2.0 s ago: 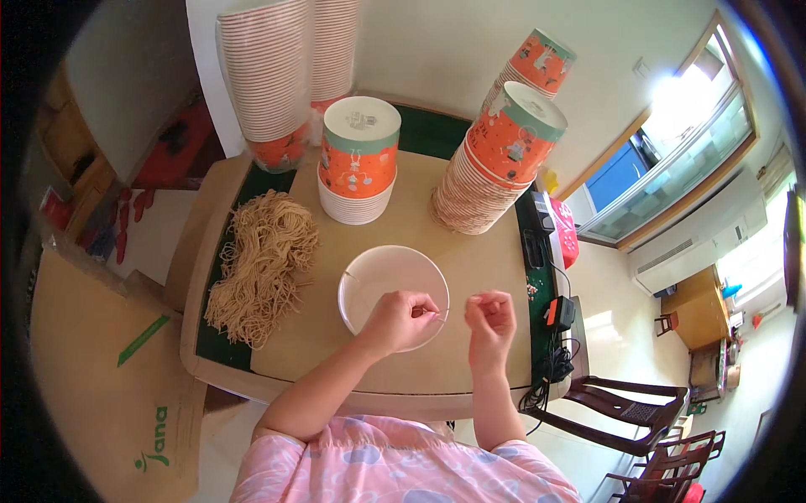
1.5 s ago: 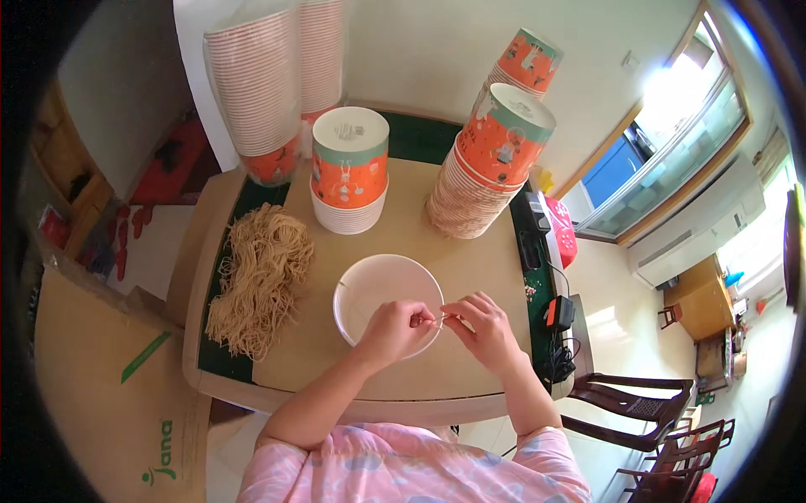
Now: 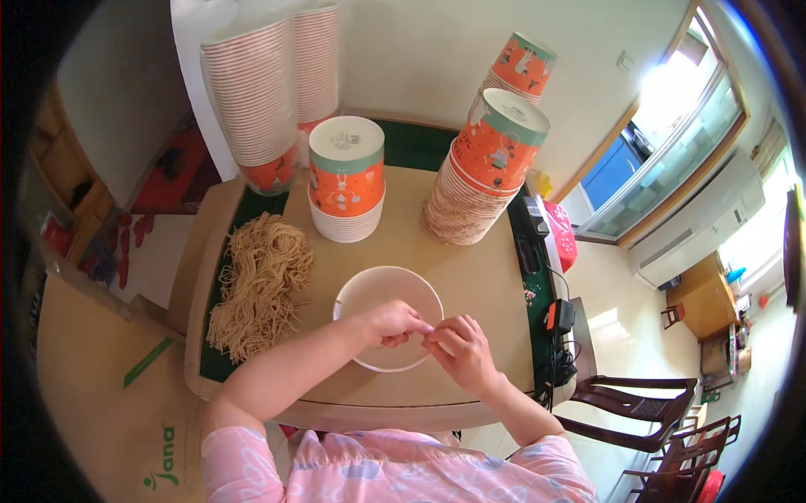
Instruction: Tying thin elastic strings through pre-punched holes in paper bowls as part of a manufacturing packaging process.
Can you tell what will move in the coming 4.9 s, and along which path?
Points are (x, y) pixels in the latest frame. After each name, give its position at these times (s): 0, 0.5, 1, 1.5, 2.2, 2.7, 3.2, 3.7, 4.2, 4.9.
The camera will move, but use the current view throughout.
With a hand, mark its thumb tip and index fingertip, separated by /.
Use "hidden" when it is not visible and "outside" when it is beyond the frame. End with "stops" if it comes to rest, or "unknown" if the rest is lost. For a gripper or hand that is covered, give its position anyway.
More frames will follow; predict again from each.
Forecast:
orange paper bowl with white inside: (388, 317) (391, 318) (386, 323) (377, 327) (382, 331) (384, 336) (384, 336) (385, 334) (382, 336) (377, 338)
left hand: (434, 326)/(422, 338) (434, 324)/(419, 335) (435, 323)/(432, 330) (432, 338)/(428, 333) (431, 335)/(429, 332) (428, 331)/(424, 328) (428, 334)/(425, 331) (413, 334)/(410, 332) (419, 333)/(421, 328) (421, 331)/(420, 328)
right hand: (426, 347)/(430, 343) (425, 347)/(426, 342) (429, 340)/(433, 335) (441, 332)/(438, 333) (439, 332)/(435, 331) (438, 332)/(436, 332) (437, 333)/(436, 328) (433, 336)/(432, 330) (431, 335)/(431, 330) (421, 337)/(426, 333)

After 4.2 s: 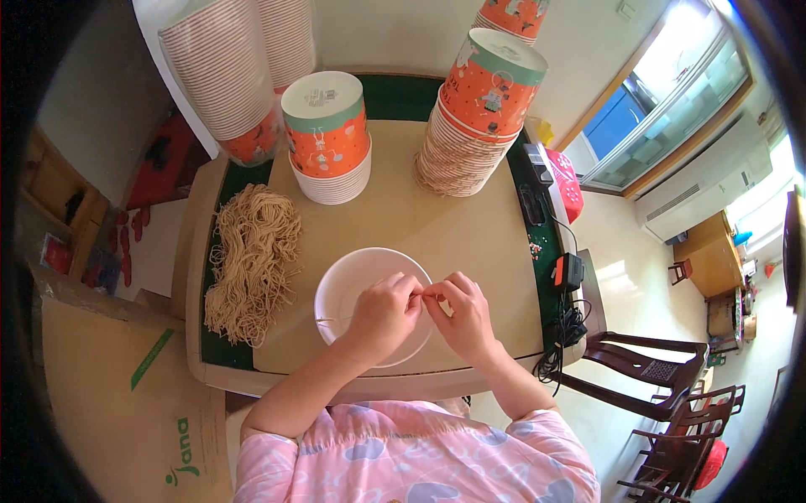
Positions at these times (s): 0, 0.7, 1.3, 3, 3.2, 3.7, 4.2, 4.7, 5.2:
orange paper bowl with white inside: (373, 306) (366, 308) (367, 306) (363, 304) (370, 306) (372, 296) (398, 293) (598, 69) (488, 53)
thin beige string: (421, 294) (421, 294) (414, 295) (350, 315) (429, 282) (416, 264) (405, 248) hidden hidden
left hand: (416, 297)/(417, 292) (417, 296)/(416, 292) (409, 285)/(403, 287) (447, 306)/(446, 306) (414, 301)/(416, 296) (323, 258)/(324, 258) (374, 280)/(373, 269) (365, 285)/(360, 257) (325, 299)/(320, 283)
right hand: (429, 298)/(429, 293) (419, 301)/(423, 297) (420, 301)/(424, 298) (441, 295)/(444, 286) (439, 284)/(442, 273) (406, 268)/(406, 264) (439, 247)/(436, 247) (658, 96)/(666, 97) (524, 51)/(526, 47)

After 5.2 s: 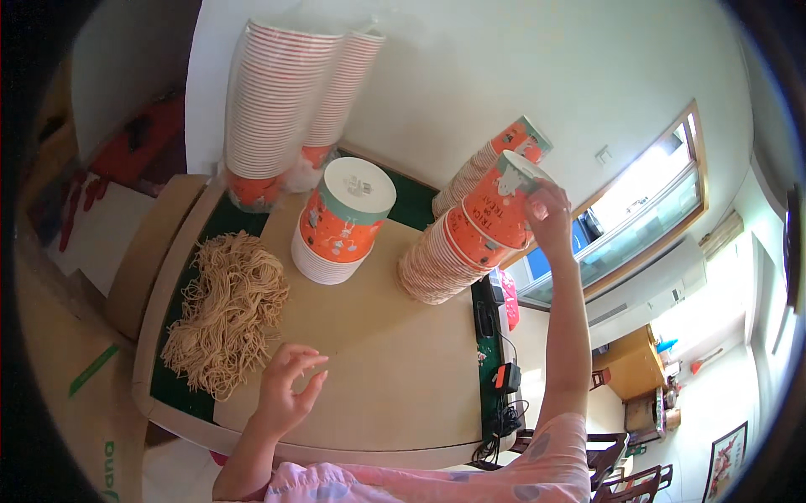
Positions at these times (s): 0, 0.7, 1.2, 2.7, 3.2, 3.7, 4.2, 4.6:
orange paper bowl with white inside: (506, 201) (491, 221) stops
orange paper bowl with white inside: (348, 207) (348, 207) (348, 207) (354, 192) (368, 211) (376, 430) (377, 418) (377, 367)
left hand: (323, 376)/(323, 361) (337, 375)/(340, 366) (302, 265)/(298, 257) (302, 222)/(299, 227) (304, 201)/(303, 205) (355, 364)/(351, 354) (334, 413)/(334, 393) (291, 366)/(289, 356)
right hand: (530, 204)/(533, 202) (491, 243)/(495, 240) (387, 274)/(388, 265) (379, 239)/(377, 243) (393, 229)/(389, 216) (369, 363)/(364, 356) (410, 397)/(395, 391) (436, 359)/(422, 353)

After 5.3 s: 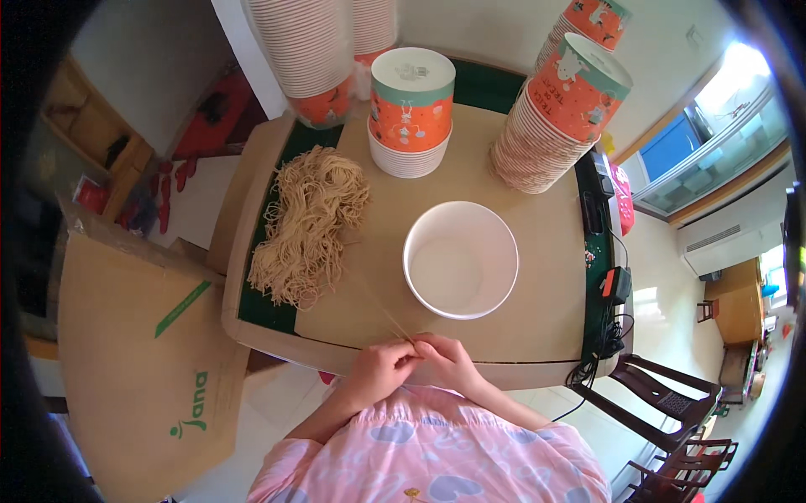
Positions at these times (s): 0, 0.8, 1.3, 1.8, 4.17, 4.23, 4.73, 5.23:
orange paper bowl with white inside: (460, 259) (460, 259) (460, 259) (460, 259) (460, 259) (460, 259) (477, 294) (456, 228)
thin beige string: (393, 321) (423, 360) (452, 322) (512, 311) (548, 307) (549, 307) (532, 307) (546, 305)
left hand: (420, 359)/(416, 354) (394, 355)/(394, 351) (373, 328)/(373, 324) (327, 495)/(300, 497) (325, 241)/(333, 222) (376, 217)/(387, 204) (389, 280)/(423, 263) (425, 281)/(420, 270)
right hand: (416, 347)/(407, 343) (462, 361)/(458, 360) (536, 311)/(536, 310) (462, 344)/(458, 336) (490, 292)/(492, 290) (492, 294)/(495, 292) (513, 265)/(514, 263) (587, 239)/(587, 239)

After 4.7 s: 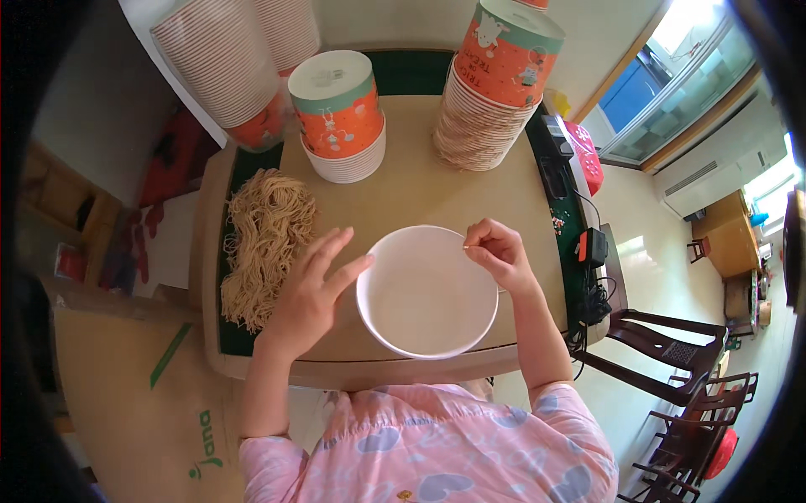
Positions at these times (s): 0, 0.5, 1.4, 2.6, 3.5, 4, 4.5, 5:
orange paper bowl with white inside: (427, 292) (389, 230) (455, 190) (437, 183) (390, 221) stops
thin beige string: (501, 289) (516, 284) (522, 272) (518, 270) (509, 263) (503, 284) stops
left hand: (343, 291)/(370, 269) (374, 288)/(368, 277) (479, 216)/(487, 207) (469, 224)/(470, 212) (411, 277)/(420, 258) (428, 318)/(424, 304) (419, 313)/(426, 304) (419, 309)/(403, 319)
right hand: (467, 252)/(468, 249) (543, 209)/(543, 209) (485, 237)/(491, 235) (479, 234)/(485, 230) (441, 287)/(443, 289) (429, 318)/(433, 317) (431, 318)/(430, 319) (419, 322)/(426, 312)

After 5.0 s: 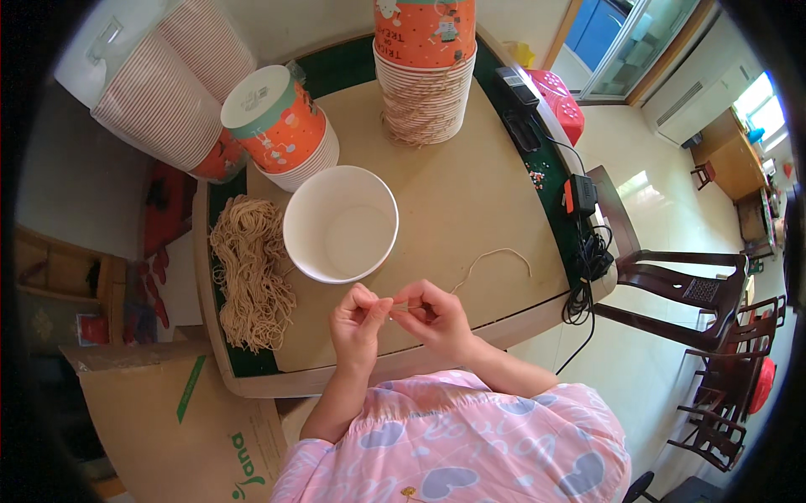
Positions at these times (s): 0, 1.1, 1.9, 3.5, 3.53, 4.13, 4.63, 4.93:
left hand: (391, 302)/(377, 315) (387, 293)/(389, 318) (388, 302)/(385, 312) (389, 311)/(386, 310) (389, 312)/(385, 310) (428, 331)/(423, 295) (462, 248)/(467, 232) (368, 243)/(371, 233)
right hand: (395, 314)/(399, 303) (402, 308)/(403, 305) (400, 309)/(402, 305) (403, 309)/(404, 306) (406, 308)/(407, 305) (453, 323)/(456, 319) (461, 281)/(462, 280) (418, 254)/(424, 251)

